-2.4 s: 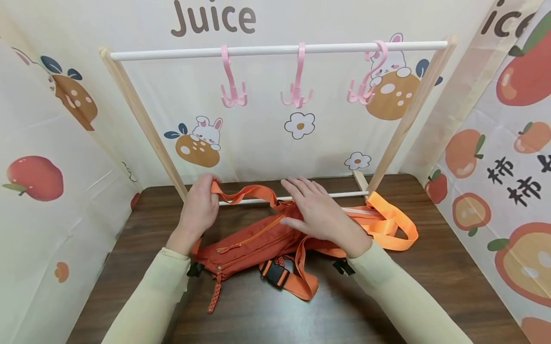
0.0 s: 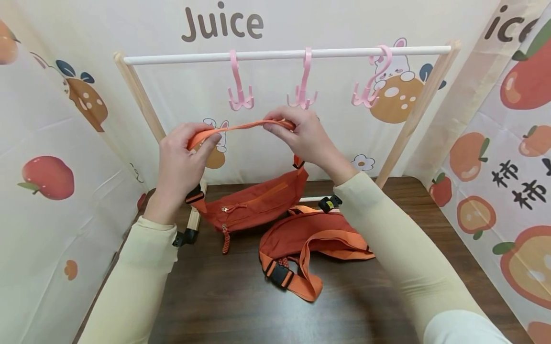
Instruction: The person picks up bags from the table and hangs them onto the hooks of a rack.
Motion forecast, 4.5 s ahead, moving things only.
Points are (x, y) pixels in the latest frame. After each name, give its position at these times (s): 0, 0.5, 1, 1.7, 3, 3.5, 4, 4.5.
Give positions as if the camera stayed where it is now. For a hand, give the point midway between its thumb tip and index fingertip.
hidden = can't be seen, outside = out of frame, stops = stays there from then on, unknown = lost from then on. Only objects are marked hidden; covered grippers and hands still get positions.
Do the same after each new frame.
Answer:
rust-red waist bag: (256, 204) (257, 194) stops
left hand: (216, 131) (208, 102) (212, 95) (216, 105) (222, 136) (222, 144) (217, 148) (212, 154)
right hand: (263, 125) (261, 94) (260, 90) (259, 98) (263, 132) (268, 132) (277, 139) (283, 152)

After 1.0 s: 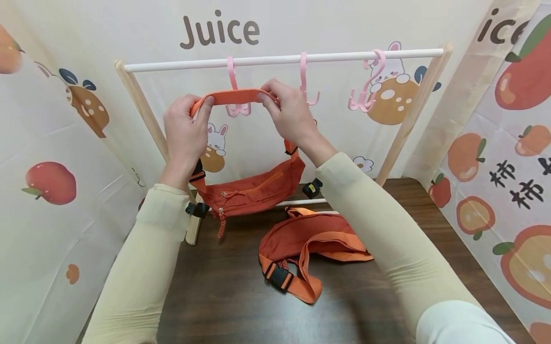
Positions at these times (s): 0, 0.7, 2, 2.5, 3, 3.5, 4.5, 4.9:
left hand: (210, 99) (214, 109) (220, 140) (221, 147) (216, 151) (211, 157) (240, 187) (254, 201)
right hand: (257, 95) (256, 102) (261, 135) (266, 135) (275, 142) (281, 154) (305, 187) (311, 204)

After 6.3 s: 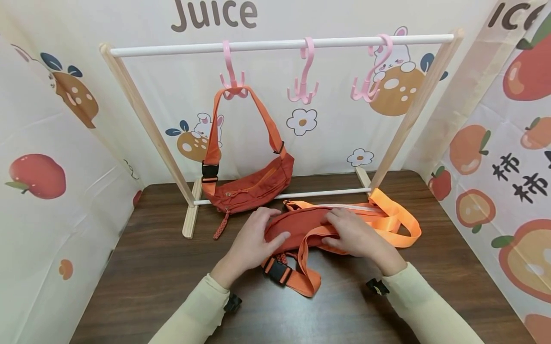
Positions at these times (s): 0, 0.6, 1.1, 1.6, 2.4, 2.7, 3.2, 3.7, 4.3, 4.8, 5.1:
rust-red waist bag: (310, 230) (309, 230) (310, 228) (306, 227) (322, 225) (312, 225) (308, 221) (306, 211) (299, 190) (301, 181) (304, 180)
left hand: (285, 223) (298, 228) (312, 234) (323, 234) (285, 212) (271, 196) (272, 180) (277, 138) (280, 94) (280, 70) (280, 71)
right hand: (323, 235) (325, 235) (325, 229) (322, 217) (334, 190) (333, 183) (325, 173) (318, 140) (316, 97) (318, 80) (318, 82)

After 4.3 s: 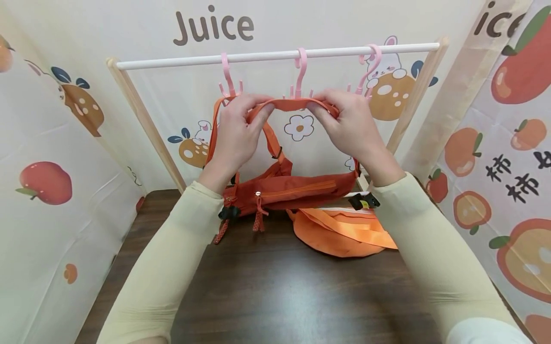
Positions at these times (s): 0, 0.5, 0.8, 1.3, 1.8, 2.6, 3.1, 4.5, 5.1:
rust-red waist bag: (294, 192) (297, 183) (301, 183) (302, 186) (301, 189) (293, 189) (286, 188) stops
left hand: (275, 101) (275, 79) (276, 80) (278, 91) (278, 104) (264, 127) (260, 139) (259, 158) (253, 165)
right hand: (309, 103) (311, 87) (312, 89) (311, 96) (311, 99) (306, 110) (306, 122) (322, 138) (327, 150)

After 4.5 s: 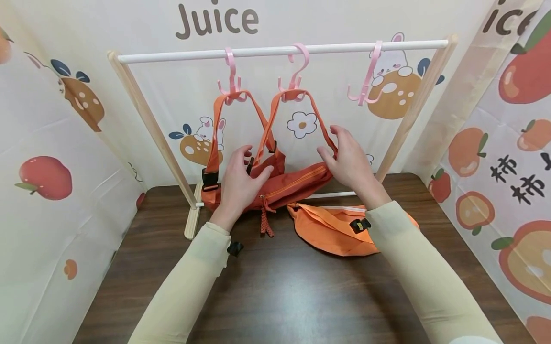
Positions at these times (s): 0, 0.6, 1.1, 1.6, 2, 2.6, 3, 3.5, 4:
left hand: (261, 156) (256, 162) (255, 169) (260, 181) (274, 198) (289, 219) (292, 225) (294, 223) (305, 216)
right hand: (325, 136) (331, 148) (336, 167) (341, 188) (345, 213) (350, 230) (352, 235) (354, 227) (349, 210)

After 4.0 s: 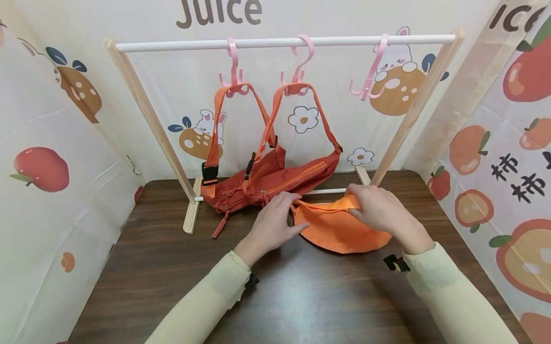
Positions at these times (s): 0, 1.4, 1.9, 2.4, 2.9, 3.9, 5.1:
bright orange waist bag: (343, 227) (347, 251) (344, 248) (343, 242) (347, 208) (344, 191) (339, 201)
left hand: (306, 212) (315, 193) (315, 178) (327, 145) (337, 122) (340, 96) (328, 122)
right hand: (349, 207) (348, 187) (360, 170) (372, 144) (396, 101) (393, 76) (381, 92)

